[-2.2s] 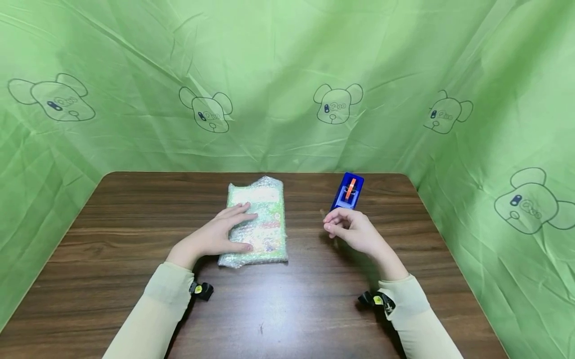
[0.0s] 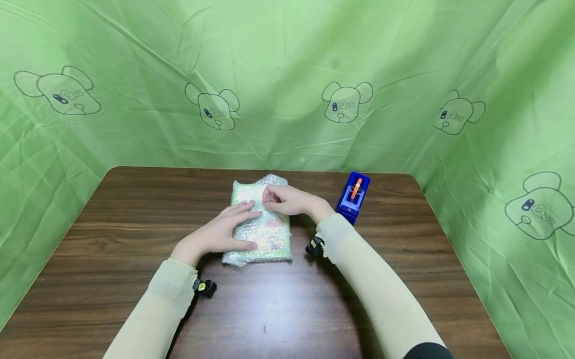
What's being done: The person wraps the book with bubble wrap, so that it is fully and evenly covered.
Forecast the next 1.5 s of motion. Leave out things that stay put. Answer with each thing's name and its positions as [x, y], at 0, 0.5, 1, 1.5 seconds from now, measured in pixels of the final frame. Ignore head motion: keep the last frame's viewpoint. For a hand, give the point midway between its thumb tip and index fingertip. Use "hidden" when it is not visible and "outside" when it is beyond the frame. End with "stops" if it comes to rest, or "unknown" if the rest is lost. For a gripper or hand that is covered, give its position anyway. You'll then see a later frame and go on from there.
right hand: [263, 205] [263, 203] [273, 201] [278, 199]

